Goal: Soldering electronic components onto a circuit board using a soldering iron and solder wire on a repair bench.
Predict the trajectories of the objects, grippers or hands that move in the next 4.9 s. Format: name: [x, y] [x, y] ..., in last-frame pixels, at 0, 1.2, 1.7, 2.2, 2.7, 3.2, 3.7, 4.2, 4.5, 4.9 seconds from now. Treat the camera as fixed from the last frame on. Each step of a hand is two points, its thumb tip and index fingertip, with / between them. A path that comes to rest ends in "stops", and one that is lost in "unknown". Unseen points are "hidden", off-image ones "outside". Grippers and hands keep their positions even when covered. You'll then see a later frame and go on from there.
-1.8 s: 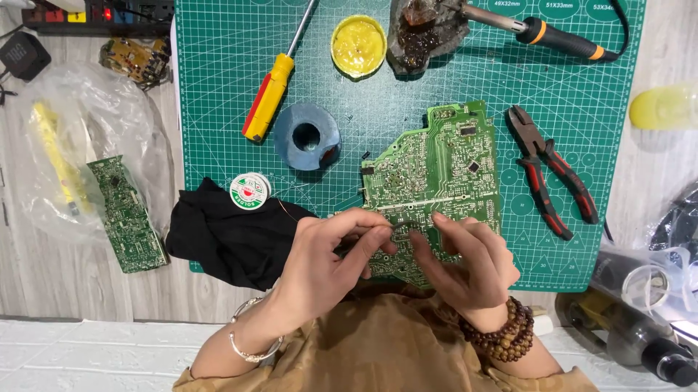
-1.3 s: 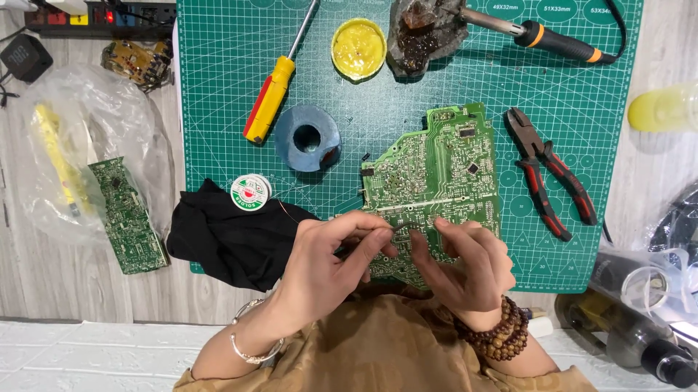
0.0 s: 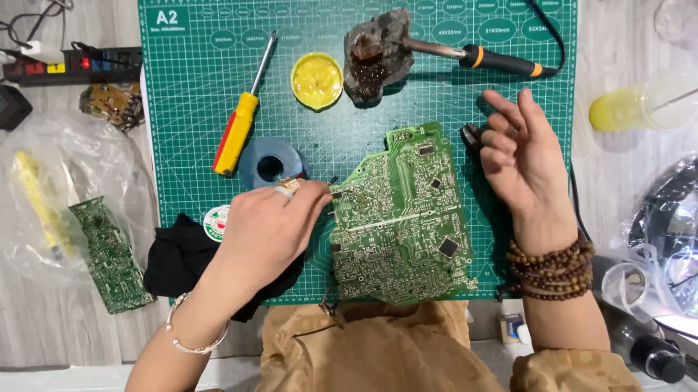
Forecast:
black and orange soldering iron: [474, 57] [480, 151] [477, 154] [469, 160] [468, 162] [462, 162] [506, 103] [450, 90] [446, 89] [500, 116]
left hand: [323, 195]/[322, 188] [332, 181]/[336, 185] [328, 179]/[328, 177] [336, 176]/[332, 185] [337, 172]/[328, 192] [342, 177]/[333, 192] [326, 193]/[325, 186] [322, 201]/[318, 195] stops
right hand: [532, 94]/[492, 94] [519, 131]/[500, 136] [514, 133]/[498, 137] [504, 142]/[487, 145] [503, 144]/[486, 146] [495, 144]/[482, 146] [537, 89]/[544, 101] [455, 81]/[470, 83] [451, 81]/[464, 84] [525, 101]/[533, 106]

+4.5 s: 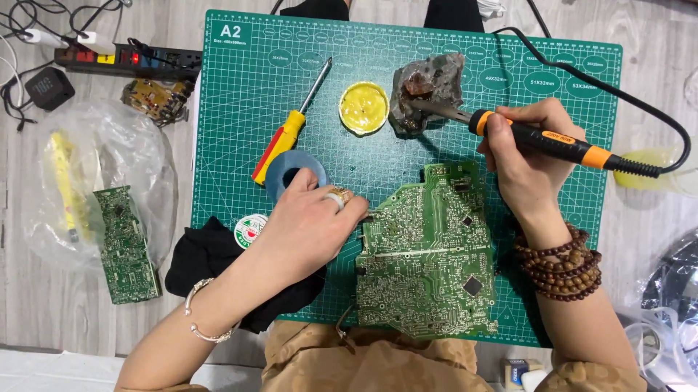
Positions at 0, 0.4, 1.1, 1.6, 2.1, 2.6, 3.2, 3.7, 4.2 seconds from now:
black and orange soldering iron: [487, 124] [539, 155] [501, 205] [500, 208] [500, 209] stops
left hand: [354, 212]/[354, 204] [356, 211]/[355, 206] [370, 196]/[371, 201] [370, 194]/[372, 197] [370, 196]/[377, 192] [371, 193]/[377, 194] [371, 195]/[379, 189] [370, 194]/[378, 191] [371, 193]/[374, 196]
right hand: [491, 118]/[504, 122] [561, 144]/[568, 149] [521, 184]/[521, 191] [525, 188]/[520, 194] [524, 189]/[519, 196] [524, 191]/[518, 197] [527, 194]/[515, 201] stops

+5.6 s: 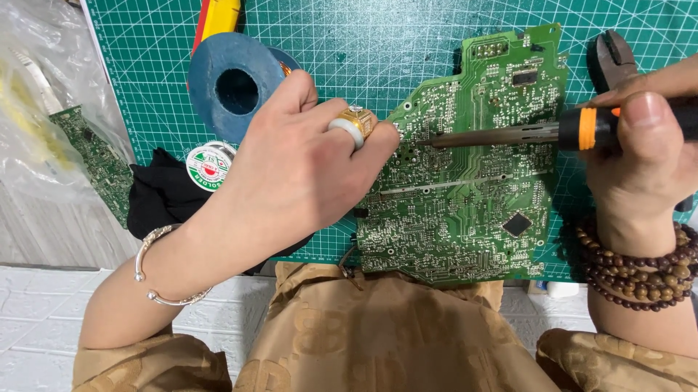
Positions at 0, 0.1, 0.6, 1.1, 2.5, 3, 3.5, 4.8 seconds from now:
black and orange soldering iron: [581, 128] [579, 129] [583, 130] [579, 130] [565, 134] stops
left hand: [370, 121]/[377, 122] [366, 123]/[373, 122] [367, 124]/[375, 122] [368, 132]/[381, 119] [373, 143]/[387, 124] [374, 141]/[389, 126] [378, 146]/[390, 126] [372, 143]/[390, 120]
right hand: [648, 97]/[610, 107] [644, 99]/[606, 111] [648, 100]/[610, 106] [641, 97]/[608, 106] [614, 101]/[606, 106] [612, 100]/[605, 103] [609, 101]/[604, 105] [624, 101]/[610, 104]

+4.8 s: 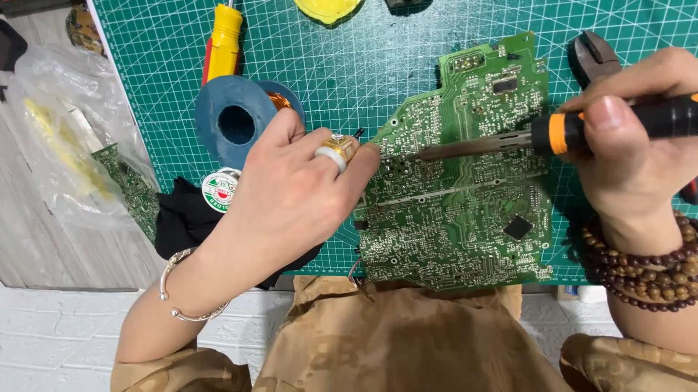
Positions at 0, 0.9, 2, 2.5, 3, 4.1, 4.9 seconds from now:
black and orange soldering iron: [553, 134] [580, 135] [579, 130] [675, 69] [685, 63] [668, 70] [666, 70]
left hand: [356, 158]/[371, 136] [338, 146]/[361, 136] [342, 149]/[347, 142] [357, 152]/[345, 167] [387, 206]/[377, 154] [396, 209]/[375, 156] [389, 205]/[382, 162]
right hand: [600, 99]/[590, 103] [643, 102]/[599, 113] [638, 97]/[604, 103] outside/[668, 68] outside/[672, 80] outside/[674, 42] outside/[692, 53]

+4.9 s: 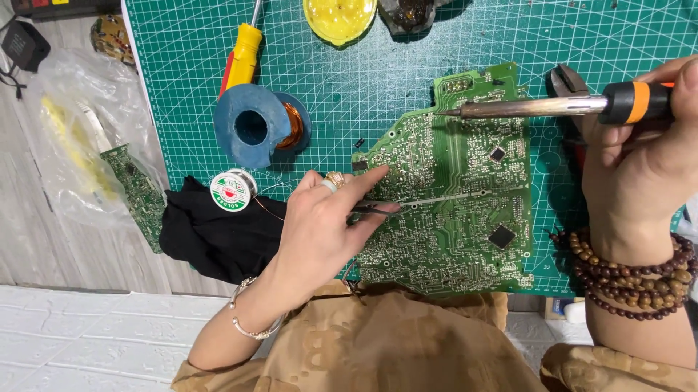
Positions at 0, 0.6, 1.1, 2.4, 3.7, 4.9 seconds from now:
black and orange soldering iron: [633, 103] [614, 104] [625, 95] [684, 80] outside [591, 252]
large green circuit board: [445, 191] [439, 198] [413, 211] [373, 222] [400, 146] [400, 146]
thin metal tweezers: [368, 209] [402, 272] hidden hidden hidden hidden
left hand: [390, 212]/[386, 172] [399, 287]/[415, 230] [294, 226]/[329, 174] [282, 254]/[289, 252] [385, 232]/[383, 222] [416, 222]/[418, 212]
right hand: outside/[653, 91] [681, 68]/[654, 91] [694, 58]/[663, 86] outside outside [641, 250]/[612, 243]

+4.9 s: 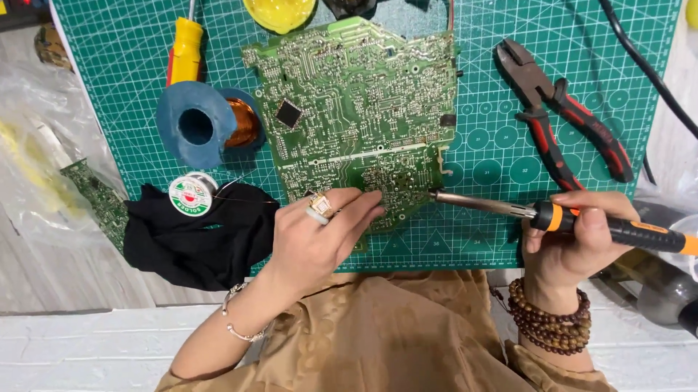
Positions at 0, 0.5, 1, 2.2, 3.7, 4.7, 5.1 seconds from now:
black and orange soldering iron: [551, 217] [551, 216] [545, 216] [574, 212] [538, 220] stops
thin metal tweezers: hidden hidden hidden [388, 232] [362, 213] hidden hidden
left hand: [375, 204]/[374, 193] [373, 201]/[375, 192] [372, 200]/[375, 192] [379, 198]/[403, 188] [366, 215]/[371, 186] [366, 208]/[368, 189] [372, 202]/[369, 194]
right hand: [597, 210]/[571, 206] [597, 209]/[568, 206] [587, 213]/[564, 206] [627, 208]/[588, 199] [584, 220]/[558, 209] stops

